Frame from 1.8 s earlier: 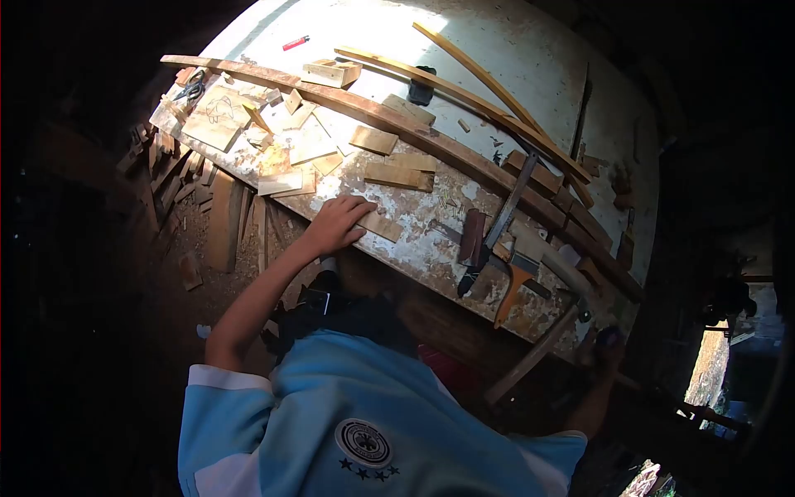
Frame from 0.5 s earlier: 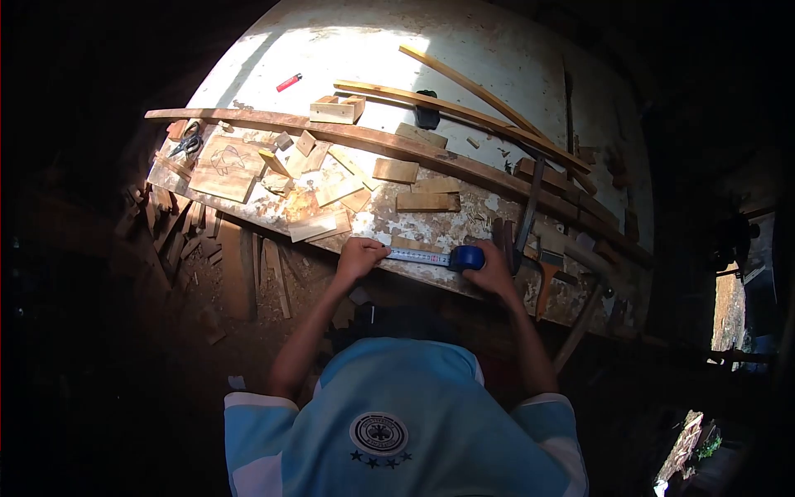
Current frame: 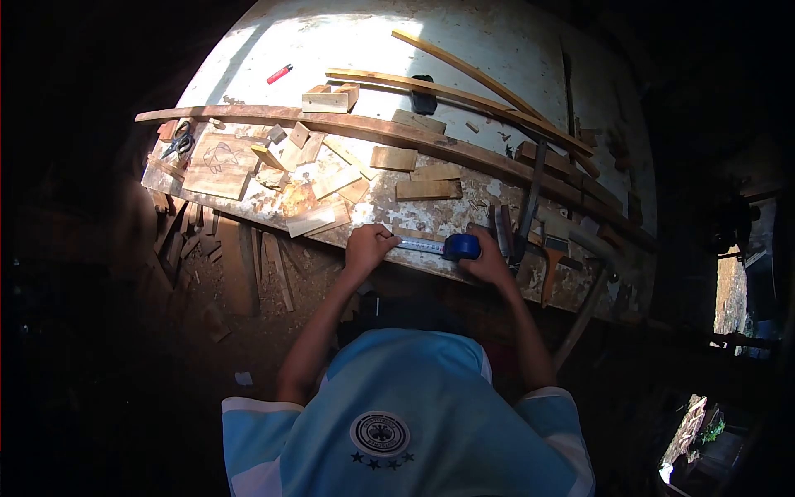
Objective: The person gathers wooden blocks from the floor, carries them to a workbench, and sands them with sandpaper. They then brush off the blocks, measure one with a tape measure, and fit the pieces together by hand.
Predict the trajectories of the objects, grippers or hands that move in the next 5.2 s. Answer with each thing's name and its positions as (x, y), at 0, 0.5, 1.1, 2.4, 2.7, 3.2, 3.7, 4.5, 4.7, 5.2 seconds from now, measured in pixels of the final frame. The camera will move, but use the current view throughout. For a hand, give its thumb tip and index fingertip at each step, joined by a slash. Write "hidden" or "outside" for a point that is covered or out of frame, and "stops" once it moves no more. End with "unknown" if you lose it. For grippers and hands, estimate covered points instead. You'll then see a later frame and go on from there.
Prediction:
blue tape measure: (461, 247) (462, 248) (455, 277) (461, 280) (464, 271) (458, 246) stops
small flat wooden slat: (419, 235) (419, 237) (404, 240) (437, 265) (423, 255) (398, 224) (389, 238) (426, 213) (418, 213) (441, 203)
thick pale wooden block: (324, 103) (324, 103) (324, 103) (324, 103) (324, 103) (324, 103) (324, 103) (349, 90) (366, 127) (410, 210)
left hand: (398, 242)/(389, 240) (400, 242)/(398, 234) (411, 231)/(411, 224) (429, 256)/(434, 259) (414, 245)/(421, 252) (391, 239)/(394, 220) (361, 201)/(362, 178) (348, 109)/(350, 77) (365, 149)/(371, 113) (409, 234)/(423, 198)
right hand: (462, 263)/(467, 236) (452, 262)/(457, 236) (445, 284)/(440, 260) (453, 281)/(461, 254) (471, 258)/(460, 245) (448, 252)/(461, 222) (414, 238)/(404, 215) (419, 224)/(433, 197) (414, 225)/(429, 194) (426, 227)/(441, 186)

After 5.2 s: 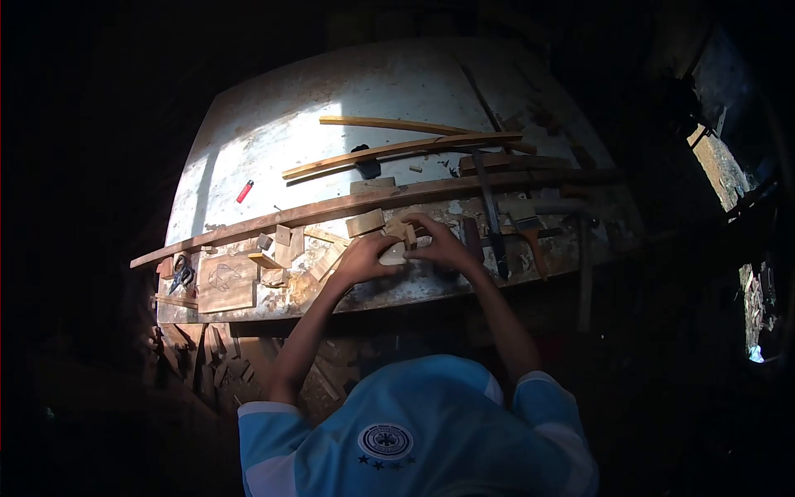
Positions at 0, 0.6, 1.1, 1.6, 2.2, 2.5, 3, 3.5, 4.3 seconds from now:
small flat wooden slat: (410, 235) (407, 240) (435, 213) (412, 225) (410, 243) (411, 242) (457, 234) (403, 190) (414, 226)
small flat wooden slat: (401, 234) (401, 234) (401, 234) (401, 234) (401, 234) (401, 234) (408, 230) (395, 192) (328, 247)
left hand: (398, 271)/(397, 240) (403, 267)/(402, 241) (377, 278)/(369, 242) (365, 280)/(356, 252) (365, 281)/(356, 254) (365, 283)/(358, 254) (397, 242)/(393, 225) (395, 210)/(396, 196) (339, 261)/(327, 237)
right hand: (408, 258)/(404, 223) (410, 262)/(405, 234) (435, 234)/(439, 213) (418, 242)/(412, 217) (415, 259)/(408, 236) (416, 263)/(409, 240) (445, 257)/(452, 233) (403, 230)/(399, 191) (415, 253)/(414, 223)

